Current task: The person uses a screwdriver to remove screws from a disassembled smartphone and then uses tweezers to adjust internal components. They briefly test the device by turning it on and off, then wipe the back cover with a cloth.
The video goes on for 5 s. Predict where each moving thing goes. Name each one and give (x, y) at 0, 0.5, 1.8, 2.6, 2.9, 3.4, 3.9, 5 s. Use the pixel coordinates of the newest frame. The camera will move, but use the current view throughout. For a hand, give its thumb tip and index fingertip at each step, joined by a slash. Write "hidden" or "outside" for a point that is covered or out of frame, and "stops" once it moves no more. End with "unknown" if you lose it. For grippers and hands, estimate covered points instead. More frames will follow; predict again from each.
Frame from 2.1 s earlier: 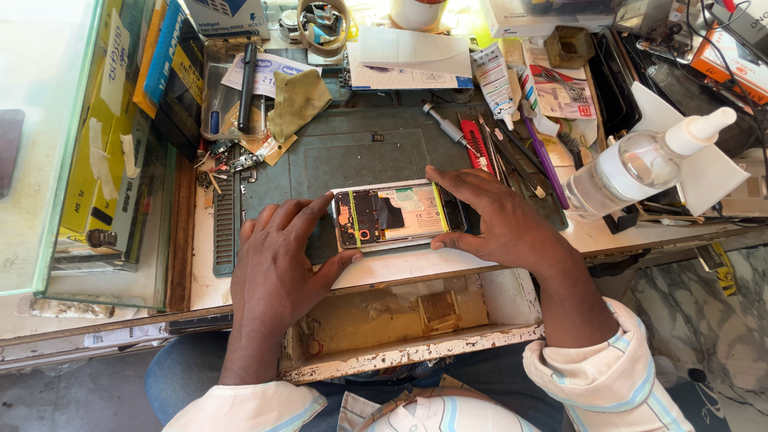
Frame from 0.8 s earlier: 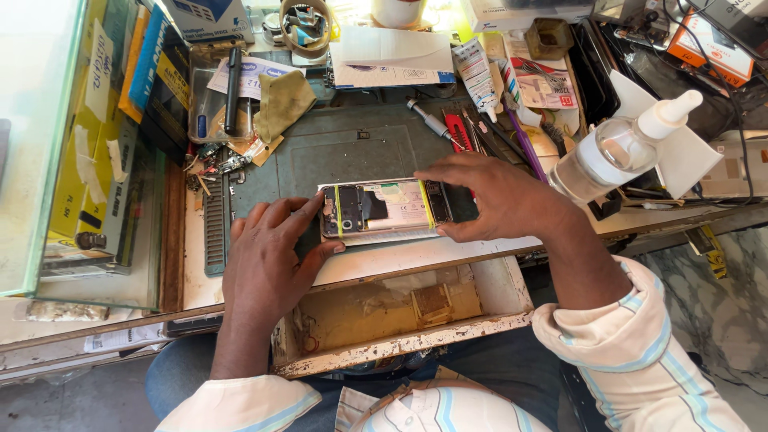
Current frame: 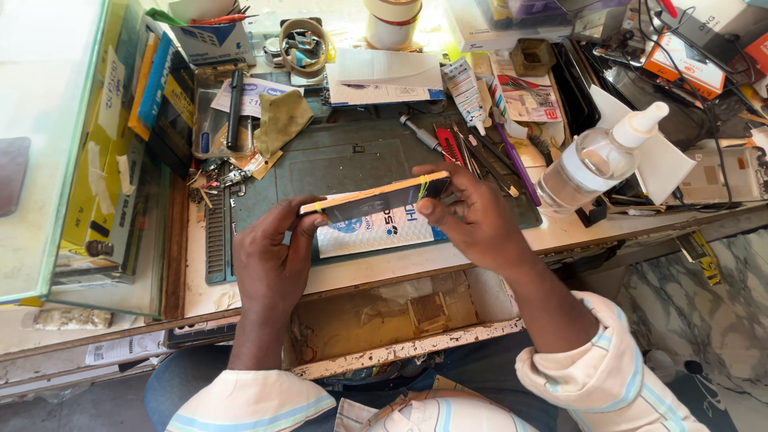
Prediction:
disassembled smartphone: (374, 198) (375, 212) (354, 219) (360, 223) (347, 215) (318, 214) (325, 219) (379, 251)
yellow rubber band: (424, 186) (420, 199) (375, 274) (373, 281) (394, 251) (422, 210) (444, 178) hidden
yellow rubber band: (320, 209) (325, 222) (335, 171) (339, 174) (320, 173) (287, 173) (298, 172) (376, 199)
left hand: (323, 214)/(316, 197) (324, 213)/(317, 207) (311, 208)/(381, 200) (323, 202)/(386, 207) (309, 197)/(372, 200) (273, 197)/(337, 193) (279, 198)/(349, 196) (384, 241)/(399, 224)
right hand: (423, 206)/(419, 177) (423, 211)/(425, 189) (392, 275)/(389, 259) (377, 321)/(391, 283) (381, 305)/(385, 292) (425, 246)/(426, 237) (445, 186)/(446, 170) (398, 207)/(400, 197)

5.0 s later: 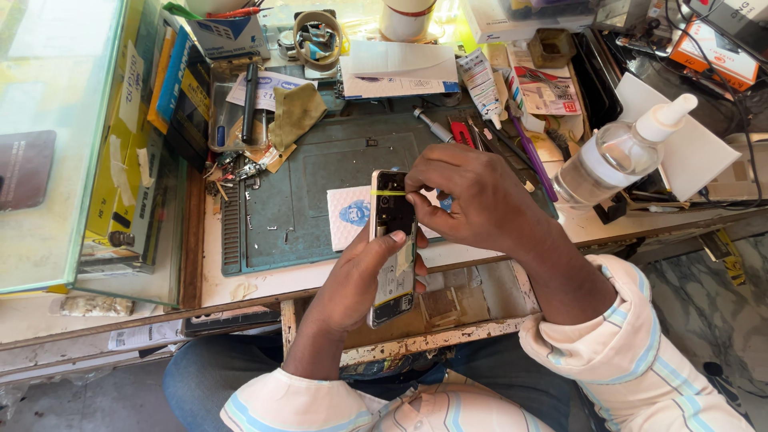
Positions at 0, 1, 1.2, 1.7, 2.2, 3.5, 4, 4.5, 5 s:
disassembled smartphone: (394, 246) (412, 257) (392, 248) (371, 196) (400, 188) (389, 191) (380, 205) stops
yellow rubber band: (391, 193) (443, 169) (461, 162) stops
white translucent protective sleeve: (402, 62) (402, 62) (402, 62) (402, 62) (402, 62) (402, 62) (402, 62) (392, 70) (383, 89)
left hand: (398, 235)/(414, 218) (410, 248)/(427, 243) (382, 237)/(413, 231) (352, 186)/(388, 179) (352, 204)/(342, 176) (354, 238)/(324, 199) (361, 231)/(316, 181) (364, 232)/(321, 186) (351, 211)/(318, 178)
right hand: (413, 201)/(416, 191) (450, 137)/(450, 145) (465, 138)/(470, 133) (408, 271)/(407, 188) (433, 233)/(417, 142) (438, 232)/(418, 162) (423, 98)/(416, 44) (425, 98)/(425, 81) (430, 111)/(435, 95)

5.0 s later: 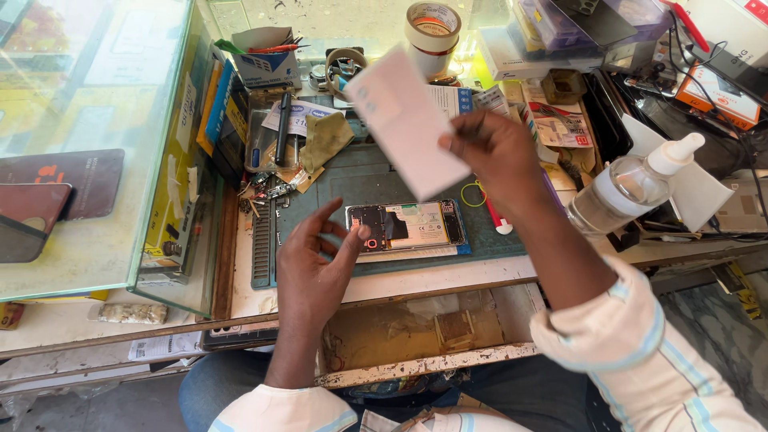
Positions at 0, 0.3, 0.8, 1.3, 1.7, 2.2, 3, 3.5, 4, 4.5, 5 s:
peach phone back cover: (406, 122) (372, 204) (367, 201) (400, 229) (435, 232) (486, 223) (399, 220) (394, 223) (395, 224) (417, 186) (412, 196)
white translucent protective sleeve: (406, 122) (373, 207) (377, 224) (398, 274) (412, 321) (439, 266) (268, 320) (306, 242) (315, 236) (320, 238) (321, 239)
left hand: (368, 231)/(337, 200) (356, 190)/(360, 184) (372, 209)/(371, 198) (400, 253)/(399, 243) (417, 294)/(409, 293) (423, 303)/(426, 261) (272, 298)/(268, 298) (328, 244)/(322, 222) (345, 236)/(336, 197) (348, 242)/(340, 209) (348, 242)/(340, 212)
right hand: (443, 143)/(448, 129) (416, 239)/(412, 207) (416, 278)/(413, 253) (465, 209)/(450, 200) (477, 189)/(467, 190) (484, 235)/(469, 178) (391, 260)/(373, 195) (391, 265)/(378, 207) (390, 264)/(377, 213) (414, 229)/(404, 173) (409, 238)/(396, 184)

